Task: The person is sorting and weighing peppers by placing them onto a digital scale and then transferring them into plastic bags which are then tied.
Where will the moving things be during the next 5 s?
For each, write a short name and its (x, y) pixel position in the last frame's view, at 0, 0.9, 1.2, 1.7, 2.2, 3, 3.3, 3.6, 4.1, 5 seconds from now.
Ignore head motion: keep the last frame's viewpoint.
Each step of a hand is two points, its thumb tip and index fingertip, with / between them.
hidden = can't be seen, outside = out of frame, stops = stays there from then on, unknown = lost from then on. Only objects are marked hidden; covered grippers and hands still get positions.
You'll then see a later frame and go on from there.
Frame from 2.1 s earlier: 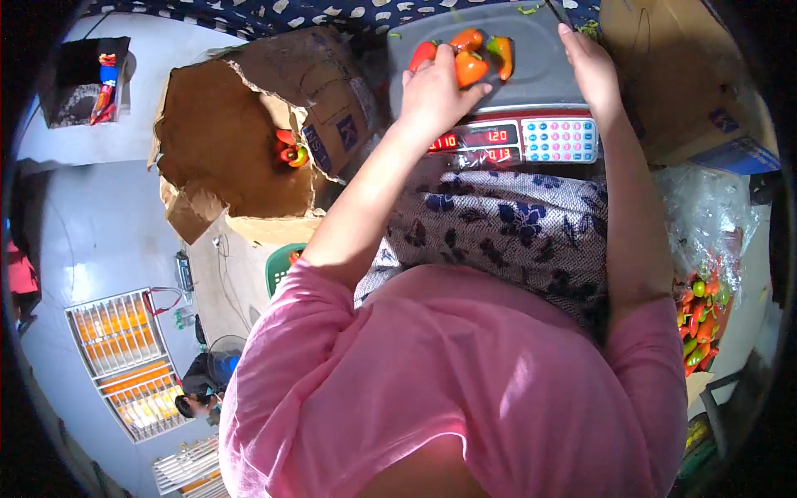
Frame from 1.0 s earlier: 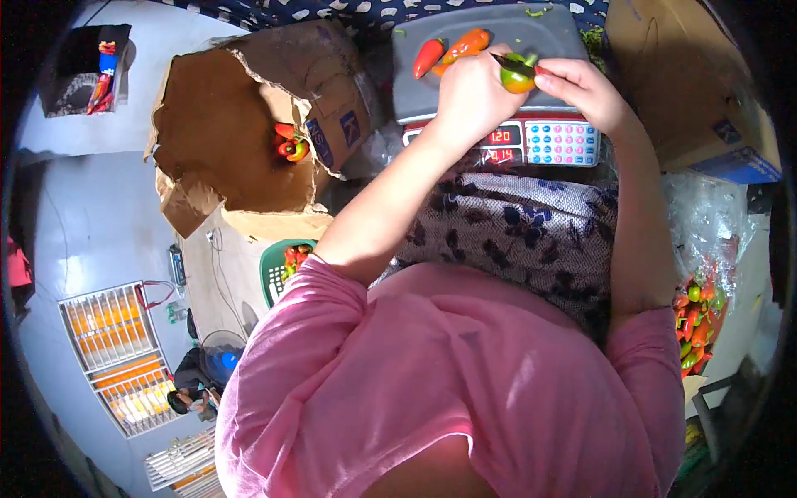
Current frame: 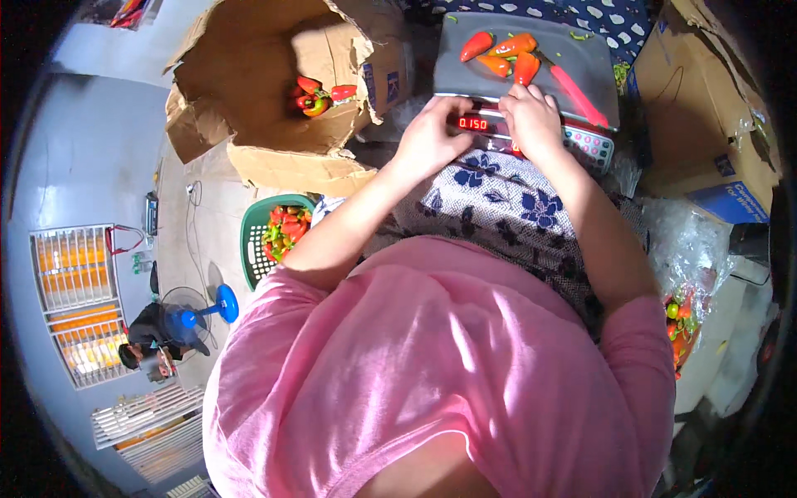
clear plastic bag: hidden (514, 117) (500, 108) (533, 139) (507, 128) (524, 126) (513, 144) (496, 130) (474, 142) (453, 157)
left hand: (469, 138)/(466, 115) (399, 138)/(392, 135) (382, 101)/(376, 115) (455, 132)/(434, 131) (465, 119)/(465, 123) (486, 151)/(460, 151) (500, 158)/(487, 175) (450, 113)/(487, 137) (415, 139)/(404, 149) (439, 131)/(458, 138)
right hand: (504, 115)/(505, 109) (636, 91)/(633, 87) (636, 91)/(633, 91) (497, 125)/(510, 77) (515, 114)/(519, 109) (476, 148)/(482, 143) (509, 117)/(498, 129) (484, 138)/(502, 145) (545, 154)/(536, 151) (452, 219)/(431, 186)

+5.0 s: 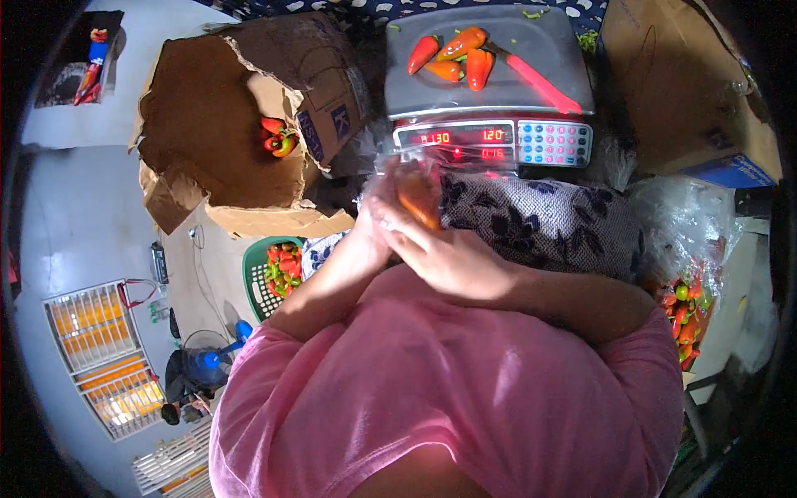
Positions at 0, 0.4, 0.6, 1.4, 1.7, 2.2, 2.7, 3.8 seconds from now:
knife with red handle: (533, 78) (533, 78) (533, 78) (533, 78) (533, 78) (533, 78) (533, 78) (473, 80)
clear plastic bag: (413, 184) (489, 123) (494, 124) (495, 138) (520, 134) (508, 123) (490, 118) (455, 211)
green-orange pepper: (421, 205) (480, 156) (494, 160) (501, 164) (516, 166) hidden hidden hidden
red pepper: (422, 52) (422, 52) (433, 56) (494, 80) (500, 108) (506, 152) hidden hidden
long orange pepper: (463, 44) (463, 44) (463, 44) (433, 38) (502, 98) hidden hidden hidden
plump orange-red pepper: (478, 68) (478, 68) (478, 68) (463, 86) (498, 130) (517, 107) hidden hidden
small orange pepper: (445, 70) (445, 70) (445, 70) (445, 70) (445, 70) (423, 59) (406, 52) hidden
left hand: (398, 157)/(419, 160) (446, 91)/(456, 100) (488, 71)/(443, 28) (453, 83)/(461, 28) (511, 160)/(518, 122) (475, 65)/(469, 41) (417, 58)/(413, 50) (440, 288)/(435, 284)
right hand: (420, 252)/(392, 224) (505, 136)/(492, 86) (510, 113)/(500, 78) (510, 120)/(503, 67) (514, 130)/(506, 69) (529, 119)/(524, 52) (506, 138)/(488, 71) (500, 89)/(490, 72)

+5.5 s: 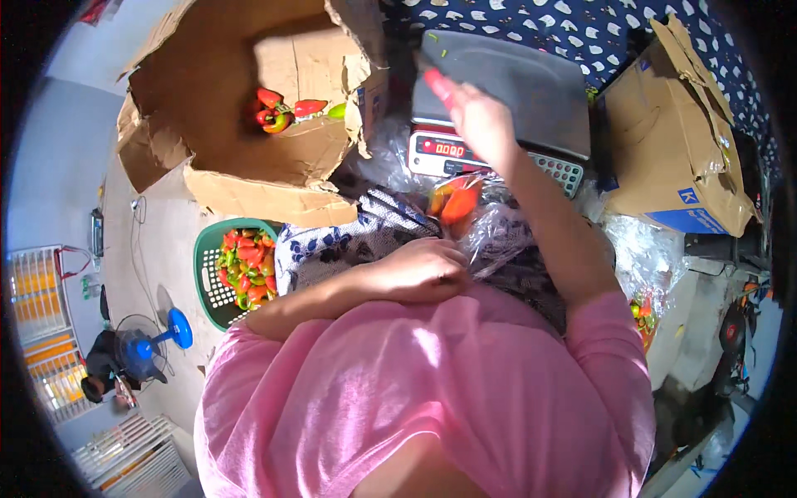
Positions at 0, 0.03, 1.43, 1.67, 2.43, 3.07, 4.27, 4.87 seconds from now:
knife with red handle: (438, 85) (445, 76) (502, 125) (465, 89) hidden hidden hidden hidden
clear plastic bag: (471, 214) (469, 214) (554, 68) (532, 86) (527, 91) stops
green-orange pepper: hidden hidden (554, 99) (540, 111) hidden hidden hidden hidden
torn open cardboard box: (255, 102) (255, 102) (255, 102) (255, 102) (255, 102) (255, 102) (301, 52) (282, 52)
left hand: (456, 292)/(455, 283) (456, 292)/(455, 283) (509, 131)/(489, 98) (455, 113)/(443, 88) outside/(510, 3) (386, 66)/(390, 54) (464, 46)/(454, 39) (466, 44)/(447, 29)
right hand: (449, 102)/(454, 94) (460, 92)/(462, 86) (579, 52)/(576, 51) (564, 74)/(565, 52) unknown

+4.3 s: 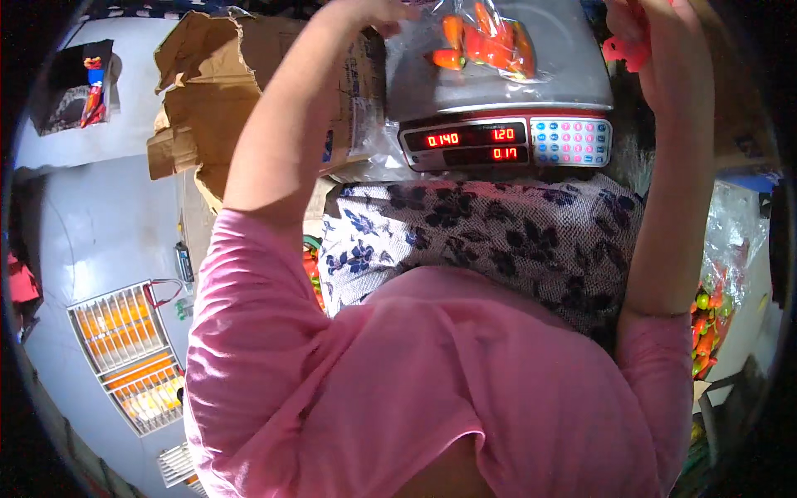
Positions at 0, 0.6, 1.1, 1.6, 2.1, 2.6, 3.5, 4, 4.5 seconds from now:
clear plastic bag: (496, 42) (496, 42) (496, 42) (480, 29) (178, 245) (365, 366) (236, 416) (419, 367) (447, 364)
small orange pepper: (453, 30) (453, 30) (453, 30) (432, 28) hidden hidden hidden hidden hidden
small red-orange pepper: (447, 59) (447, 59) (447, 61) (351, 30) outside hidden hidden hidden hidden
torn open cardboard box: (264, 102) (248, 110) (250, 135) stops
left hand: (412, 20)/(403, 16) (384, 28)/(364, 21) (422, 80)/(420, 51) (364, 15)/(370, 26) unknown
right hand: outside (462, 181)/(464, 166) outside outside unknown

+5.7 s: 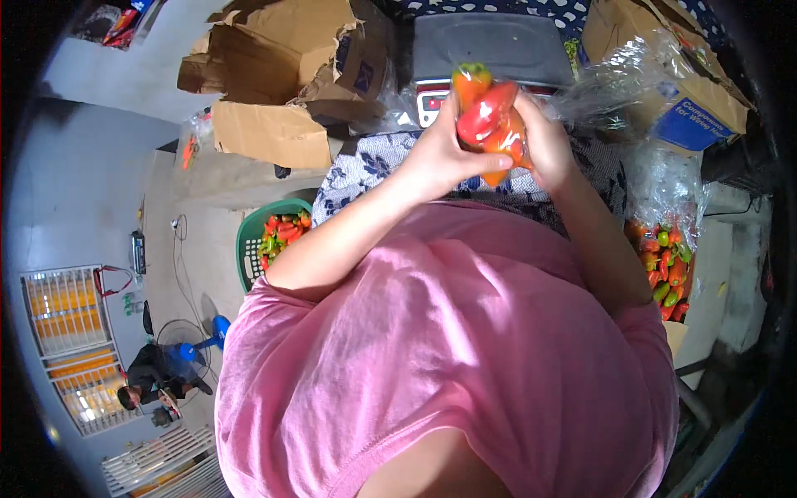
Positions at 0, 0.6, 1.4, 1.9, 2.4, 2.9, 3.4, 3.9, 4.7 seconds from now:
clear plastic bag: (496, 122) (477, 118) (522, 152) (494, 195) (497, 210) (471, 207) (449, 163) (495, 192) (472, 181)
green-orange pepper: (471, 85) (499, 158) (539, 174) (522, 214) (516, 218) (514, 220) (512, 222) (509, 224) (447, 188)
left hand: (507, 155)/(492, 102) (471, 132)/(466, 104) (478, 159)/(474, 111) (382, 89)/(381, 101) (469, 201)/(474, 180) (432, 199)/(433, 194) (480, 197)/(478, 217) (434, 145)/(429, 143) (446, 145)/(440, 143)
right hand: (519, 87)/(490, 89) (512, 97)/(481, 90) (503, 123)/(484, 134) (489, 177)/(484, 192) (479, 187)/(473, 201) (472, 221)/(462, 221) (458, 144)/(457, 146) (477, 133)/(460, 146) (473, 162)/(470, 160)

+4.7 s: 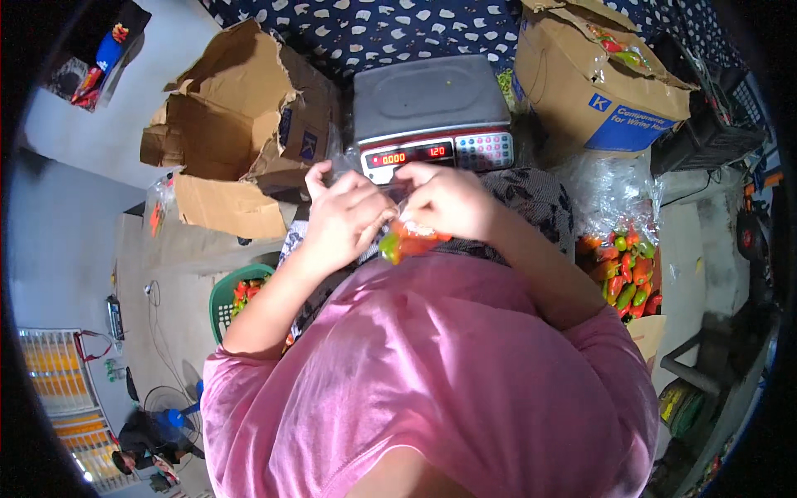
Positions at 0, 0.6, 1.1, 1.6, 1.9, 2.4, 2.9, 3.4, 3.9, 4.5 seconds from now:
clear plastic bag: (413, 237) (413, 184) (406, 199) (401, 206) (404, 198) (405, 194) (414, 181) (439, 179) (431, 188) (446, 184)
green-orange pepper: (391, 247) (405, 194) (402, 202) (388, 208) (397, 205) (403, 200) (409, 195) (415, 190) (427, 215) hidden
left hand: (385, 207)/(379, 205) (412, 163)/(407, 158) (400, 181)/(392, 177) (397, 183)/(397, 183) (401, 186)/(402, 185) (405, 182)/(405, 183) (406, 171)/(405, 172) (436, 167)/(444, 164) (432, 204)/(432, 195) (440, 229)/(438, 220)
right hand: (413, 217)/(411, 216) (408, 166)/(415, 168) (406, 180)/(404, 179) (405, 188)/(414, 187) (410, 190)/(410, 186) (413, 188)/(417, 185) (412, 170)/(416, 175) (434, 128)/(432, 144) (432, 181)/(431, 202) (436, 226)/(447, 238)

